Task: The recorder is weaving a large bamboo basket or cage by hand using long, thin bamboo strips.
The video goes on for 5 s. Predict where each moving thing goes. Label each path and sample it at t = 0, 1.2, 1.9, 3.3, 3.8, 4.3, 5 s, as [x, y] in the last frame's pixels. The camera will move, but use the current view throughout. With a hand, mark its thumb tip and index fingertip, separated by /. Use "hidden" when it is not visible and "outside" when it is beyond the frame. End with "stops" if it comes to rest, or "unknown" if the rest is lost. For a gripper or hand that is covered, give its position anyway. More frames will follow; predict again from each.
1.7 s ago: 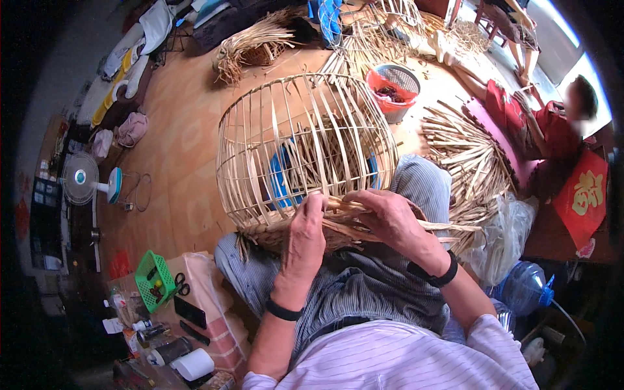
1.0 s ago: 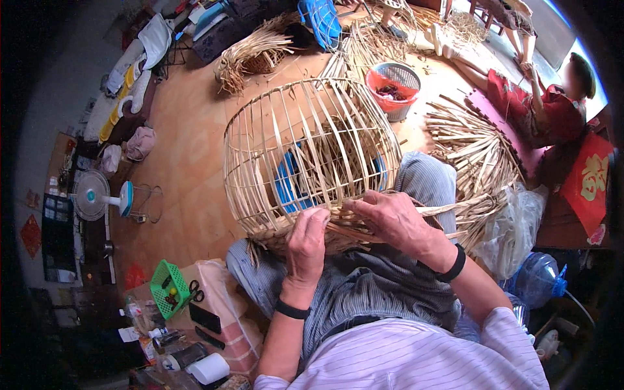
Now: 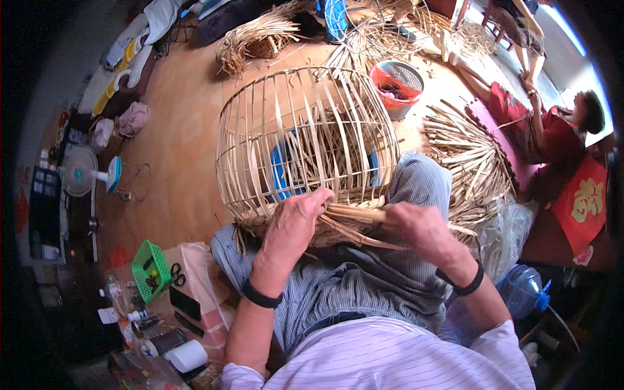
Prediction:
bunch of long weaving strips: [371, 216] [364, 202] [376, 184] [376, 179] [374, 186] [376, 214] [344, 205]
left hand: [314, 207]/[327, 195] [327, 221]/[334, 201] [329, 209]/[327, 202] [333, 218]/[330, 205] [327, 219]/[329, 211] [343, 210]/[332, 207] [345, 204]/[339, 206]
right hand: [392, 227]/[392, 216] [365, 205]/[367, 193] [338, 199]/[346, 193] [344, 203]/[343, 194] [337, 208]/[339, 188] [375, 190]/[381, 181] [375, 188]/[377, 187]

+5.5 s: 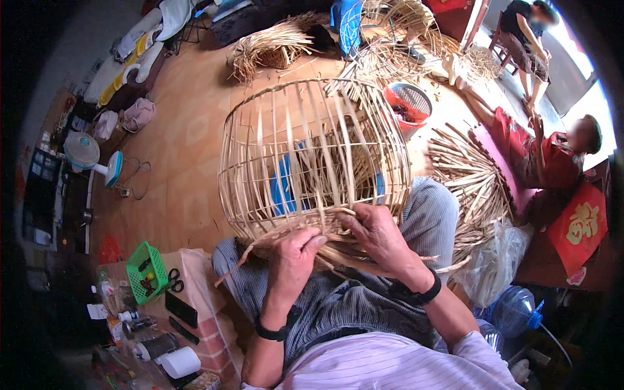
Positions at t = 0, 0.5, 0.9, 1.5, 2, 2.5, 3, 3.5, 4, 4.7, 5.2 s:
large partly woven basket frame: [314, 166] [315, 173] [311, 175] [312, 175] [310, 175] [313, 174] [314, 173] [317, 175] [323, 176] [323, 164] [322, 163]
bunch of long weaving strips: [346, 239] [356, 245] [365, 236] [364, 236] [348, 244] [351, 247] [351, 250] [356, 249] [378, 239] [360, 250] [355, 256]
left hand: [323, 237]/[318, 231] [325, 225]/[320, 221] [324, 224]/[318, 219] [315, 226]/[316, 218] [313, 230]/[315, 219] [296, 235]/[304, 217] [303, 240]/[301, 228] [303, 233]/[310, 220] [299, 234]/[309, 223] [278, 231]/[283, 221] [273, 231]/[274, 223]
right hand: [339, 216]/[347, 222] [376, 222]/[368, 235] [420, 212]/[405, 227] [326, 236]/[335, 226] [340, 237]/[335, 218] [347, 250]/[355, 234] [349, 247]/[359, 230] [352, 238]/[357, 229] [445, 198]/[453, 202] [428, 253]/[427, 250] [437, 248]/[438, 247]

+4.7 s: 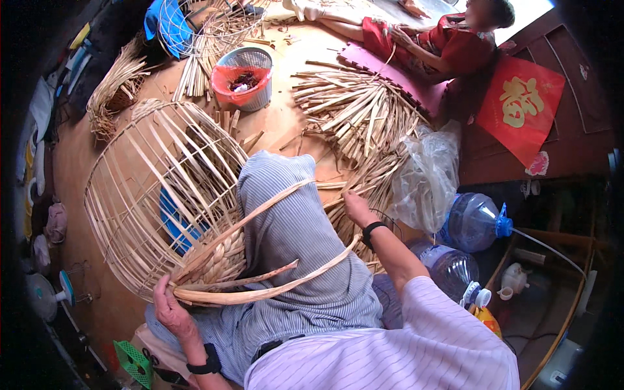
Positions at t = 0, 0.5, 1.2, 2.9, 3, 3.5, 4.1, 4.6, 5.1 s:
large partly woven basket frame: [166, 202] [168, 199] [157, 220] [150, 232] stops
bunch of long weaving strips: [249, 258] [249, 264] [238, 264] [220, 273] [220, 270] [224, 269] [210, 265] [209, 272] [184, 253]
single flat pale strip: [333, 185] [336, 190] [264, 222] [249, 261] [242, 247] [248, 250] [230, 243] [233, 248] hidden
left hand: [165, 289]/[164, 276] [163, 290]/[161, 281] [183, 280]/[178, 270] [187, 282]/[179, 277] [188, 283]/[181, 277] [185, 280]/[178, 264] [181, 276]/[181, 265] [182, 279]/[183, 267] [192, 274]/[185, 264]
right hand: [347, 203]/[345, 199] [352, 195]/[353, 193] [309, 238]/[292, 216] [203, 288]/[193, 270] [207, 276]/[195, 258] [217, 288]/[212, 272] [229, 298]/[225, 276] [231, 303]/[225, 295] [183, 245]/[171, 236]

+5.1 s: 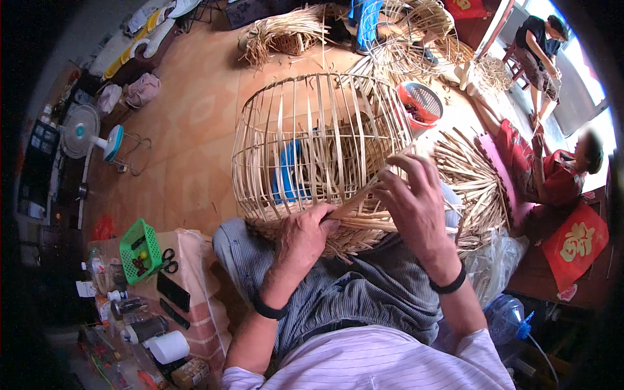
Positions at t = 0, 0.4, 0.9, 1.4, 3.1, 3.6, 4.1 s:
large partly woven basket frame: [323, 161] [326, 160] [323, 160] [320, 161] [329, 162] [332, 162] [339, 160]
bunch of long weaving strips: [361, 200] [376, 207] [361, 181] [345, 161] [366, 207] [361, 200] [361, 217]
left hand: [336, 222]/[332, 210] [329, 219]/[332, 210] [337, 216]/[330, 209] [338, 214]/[330, 210] [342, 206]/[333, 207] [332, 212]/[330, 199] [334, 223]/[347, 206]
right hand: [384, 194]/[386, 180] [352, 226]/[358, 204] [364, 158]/[362, 160] [338, 155]/[338, 153] [381, 227]/[391, 221] [361, 203]/[364, 186] [361, 229]/[361, 226]

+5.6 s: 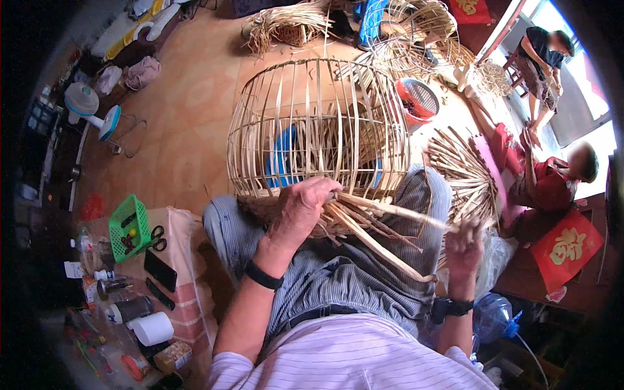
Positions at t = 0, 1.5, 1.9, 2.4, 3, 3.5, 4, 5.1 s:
bunch of long weaving strips: [380, 216] [353, 220] [370, 223] [389, 210] [372, 168] [362, 151] [382, 185] [360, 193]
left hand: [325, 194]/[336, 185] [331, 196]/[335, 186] [331, 218]/[341, 193] [333, 206]/[337, 191] [330, 201]/[336, 177] [333, 214]/[338, 190] [340, 206]/[342, 198] [327, 209]/[341, 189]
right hand: [480, 218]/[469, 216] [339, 275]/[354, 265] [390, 256]/[373, 254] [553, 252]/[534, 251] [362, 157]/[363, 162] [346, 164]/[353, 158] [359, 197]/[352, 187] [374, 190]/[386, 187]

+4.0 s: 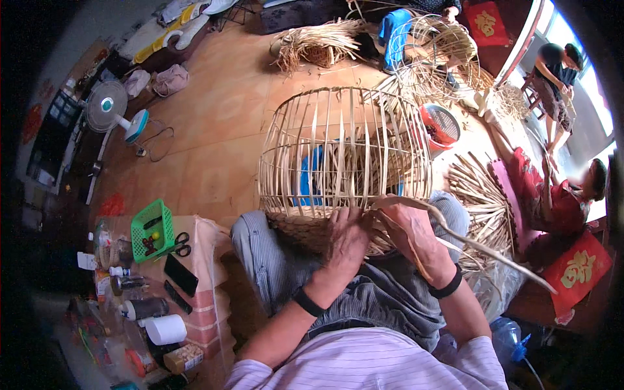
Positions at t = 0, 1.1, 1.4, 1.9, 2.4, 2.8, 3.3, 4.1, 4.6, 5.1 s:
large partly woven basket frame: [345, 170] [348, 170] [341, 171] [349, 169] [347, 171] [346, 172] [351, 170] [359, 168] [356, 168] [352, 168]
bunch of long weaving strips: [405, 210] [383, 217] [386, 217] [382, 220] [379, 219] [379, 221] [407, 234] [409, 236] [413, 237] [425, 223]
left hand: [364, 228]/[366, 220] [352, 230]/[366, 212] [356, 225]/[368, 207] [349, 225]/[362, 215] [274, 223]/[286, 208] [345, 238]/[352, 206] [339, 236]/[348, 206] [366, 215]/[379, 207] [369, 216]/[380, 209] [374, 226]/[375, 212]
right hand: [383, 220]/[377, 211] [397, 214]/[408, 212] [429, 227]/[432, 222] [388, 231]/[394, 228] [409, 228]/[418, 212] [405, 226]/[411, 231] [478, 227]/[468, 228] [399, 266]/[408, 256] [426, 258]/[421, 269] [521, 207]/[505, 209]

